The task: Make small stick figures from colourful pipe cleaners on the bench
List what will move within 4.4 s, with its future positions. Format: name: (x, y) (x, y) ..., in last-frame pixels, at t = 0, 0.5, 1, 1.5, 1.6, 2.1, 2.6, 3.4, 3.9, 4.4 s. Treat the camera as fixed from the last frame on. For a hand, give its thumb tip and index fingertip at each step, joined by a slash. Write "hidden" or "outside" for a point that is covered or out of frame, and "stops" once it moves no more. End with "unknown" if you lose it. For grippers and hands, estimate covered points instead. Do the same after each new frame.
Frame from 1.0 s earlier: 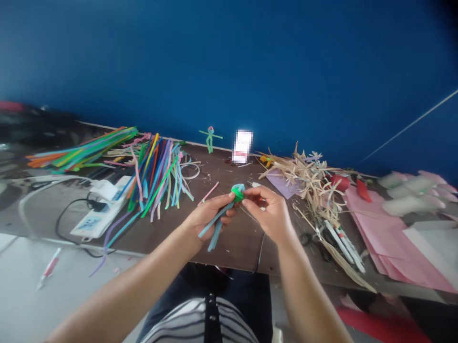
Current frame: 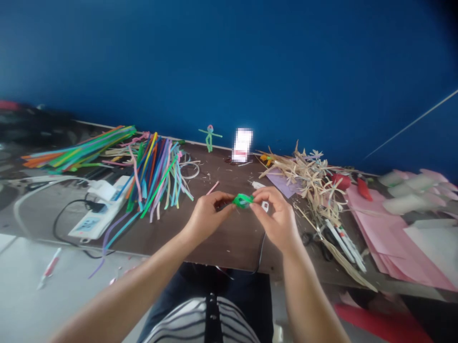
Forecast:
light blue and green pipe cleaner figure: (241, 201) (230, 194) (239, 208) (232, 201) (237, 200) (245, 213) (244, 213) (242, 217) (245, 225) (246, 236)
left hand: (237, 206)/(238, 199) (227, 197)/(228, 195) (230, 212)/(236, 208) (228, 204)/(229, 203) (229, 206)/(233, 203) (236, 217)/(240, 217) (233, 216)/(238, 215) (237, 218)/(239, 219) (242, 225)/(241, 230) (242, 240)/(239, 241)
right hand: (255, 202)/(255, 203) (253, 229)/(254, 234) (295, 190)/(291, 197) (262, 231)/(262, 233) (255, 229)/(254, 219) (246, 225)/(257, 198) (245, 224)/(247, 236) (246, 234)/(244, 246) (253, 233)/(249, 234) (256, 226)/(253, 230)

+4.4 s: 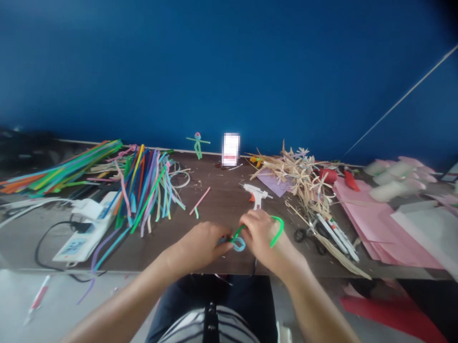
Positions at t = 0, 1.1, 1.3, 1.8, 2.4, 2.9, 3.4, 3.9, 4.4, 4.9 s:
light blue and green pipe cleaner figure: (237, 240) (228, 209) (228, 208) (228, 208) (230, 213) (234, 211) (237, 206) (238, 195) (232, 187) (230, 187)
left hand: (233, 245)/(231, 245) (225, 211)/(223, 219) (225, 208)/(223, 219) (227, 208)/(223, 216) (228, 212)/(226, 216) (233, 209)/(231, 211) (233, 207)/(234, 211) (233, 199)/(234, 204) (226, 197)/(229, 188) (227, 193)/(229, 188)
right hand: (246, 229)/(244, 233) (234, 236)/(226, 213) (234, 236)/(226, 211) (236, 240)/(231, 215) (257, 218)/(252, 213) (238, 220)/(232, 224) (244, 212)/(239, 204) (243, 200)/(238, 192) (236, 195)/(230, 189) (238, 192)/(234, 193)

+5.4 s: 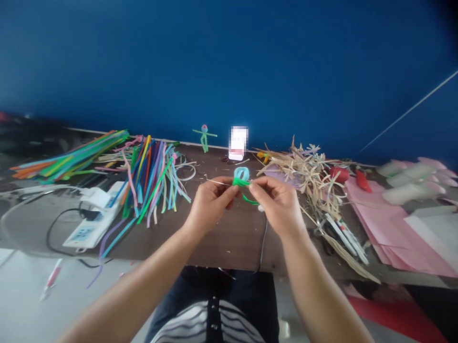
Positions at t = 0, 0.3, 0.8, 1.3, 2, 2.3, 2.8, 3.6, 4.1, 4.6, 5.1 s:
light blue and green pipe cleaner figure: (240, 181) (239, 183) (241, 187) (241, 191) (241, 194) (239, 193) (233, 194) (235, 196) (235, 202) (239, 208) (238, 200)
left hand: (240, 187)/(242, 185) (236, 191)/(237, 189) (239, 194)/(241, 193) (237, 194)/(243, 204) (235, 198)/(237, 202) (238, 209)/(232, 186) (230, 200)/(227, 192) (232, 199)/(233, 197) (232, 204)/(231, 208) (238, 206)/(239, 216) (235, 212)/(237, 201)
right hand: (250, 186)/(247, 189) (247, 197)/(239, 195) (256, 197)/(251, 197) (254, 198)/(249, 204) (247, 199)/(244, 195) (242, 199)/(240, 194) (240, 202)/(237, 196) (241, 204)/(240, 208) (243, 208)/(243, 209) (246, 208)/(242, 206) (241, 204)/(240, 203)

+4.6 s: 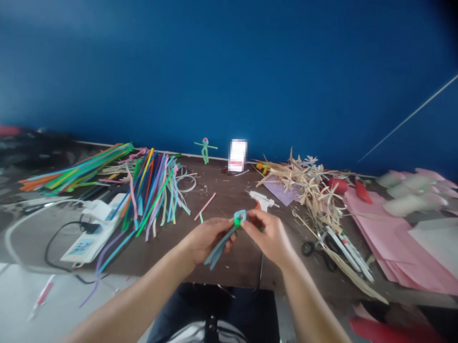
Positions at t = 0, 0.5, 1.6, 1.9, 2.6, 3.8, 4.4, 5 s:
light blue and green pipe cleaner figure: (237, 222) (237, 213) (233, 217) (233, 220) (236, 228) (231, 223) (230, 223) (228, 228)
left hand: (236, 220)/(237, 229) (233, 225)/(235, 214) (232, 222)/(234, 228) (232, 224)/(235, 229) (234, 233)/(242, 231) (230, 226)/(230, 228) (228, 228)/(231, 230) (224, 234)/(224, 226)
right hand: (244, 222)/(240, 219) (239, 217)/(238, 216) (245, 223)/(244, 228) (244, 226)/(244, 232) (241, 233)/(240, 227) (240, 227)/(238, 220) (237, 229)/(233, 222) (231, 233)/(233, 230)

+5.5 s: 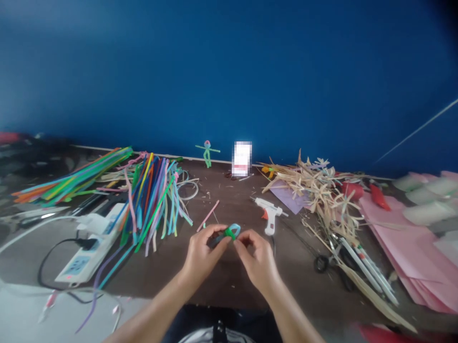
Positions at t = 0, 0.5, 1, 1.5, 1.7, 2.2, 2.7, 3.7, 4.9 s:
light blue and green pipe cleaner figure: (232, 232) (232, 222) (231, 224) (230, 229) (235, 229) (234, 241) (233, 252) (235, 248) (232, 248)
left hand: (228, 238)/(227, 230) (229, 221)/(227, 222) (228, 221)/(226, 226) (225, 223)/(230, 229) (231, 237)/(235, 225) (237, 248)/(238, 243) (234, 253)/(231, 266) (232, 258)/(239, 250) (230, 252)/(234, 242)
right hand: (238, 241)/(238, 248) (235, 230)/(238, 236) (236, 230)/(236, 233) (236, 232)/(236, 234) (239, 232)/(240, 237) (242, 251)/(239, 254) (239, 261)/(238, 250) (240, 258)/(237, 240) (244, 270)/(240, 241)

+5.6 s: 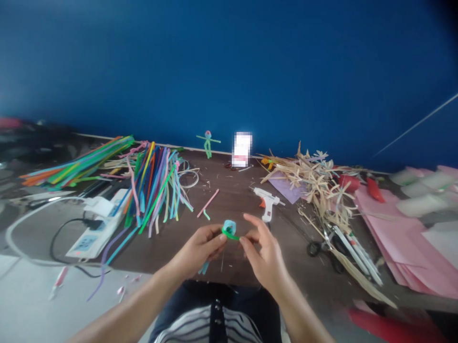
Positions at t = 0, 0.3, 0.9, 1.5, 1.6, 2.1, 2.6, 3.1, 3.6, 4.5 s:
light blue and green pipe cleaner figure: (229, 232) (230, 233) (234, 246) (235, 248) (235, 248) (234, 245) (234, 232) (234, 227) (231, 229) (231, 229)
left hand: (229, 235)/(232, 239) (228, 235)/(231, 241) (229, 252)/(239, 240) (229, 254)/(236, 243) (230, 254)/(236, 245) (231, 244)/(233, 257) (235, 240)/(235, 233) (232, 234)/(235, 237) (230, 232)/(233, 234) (226, 235)/(229, 228)
right hand: (244, 239)/(244, 218) (245, 237)/(242, 219) (242, 238)/(245, 226) (241, 244)/(236, 239) (241, 243)/(236, 241) (240, 242)/(240, 242) (239, 236)/(240, 231) (241, 236)/(241, 237) (239, 241)/(237, 244) (244, 244)/(242, 250)

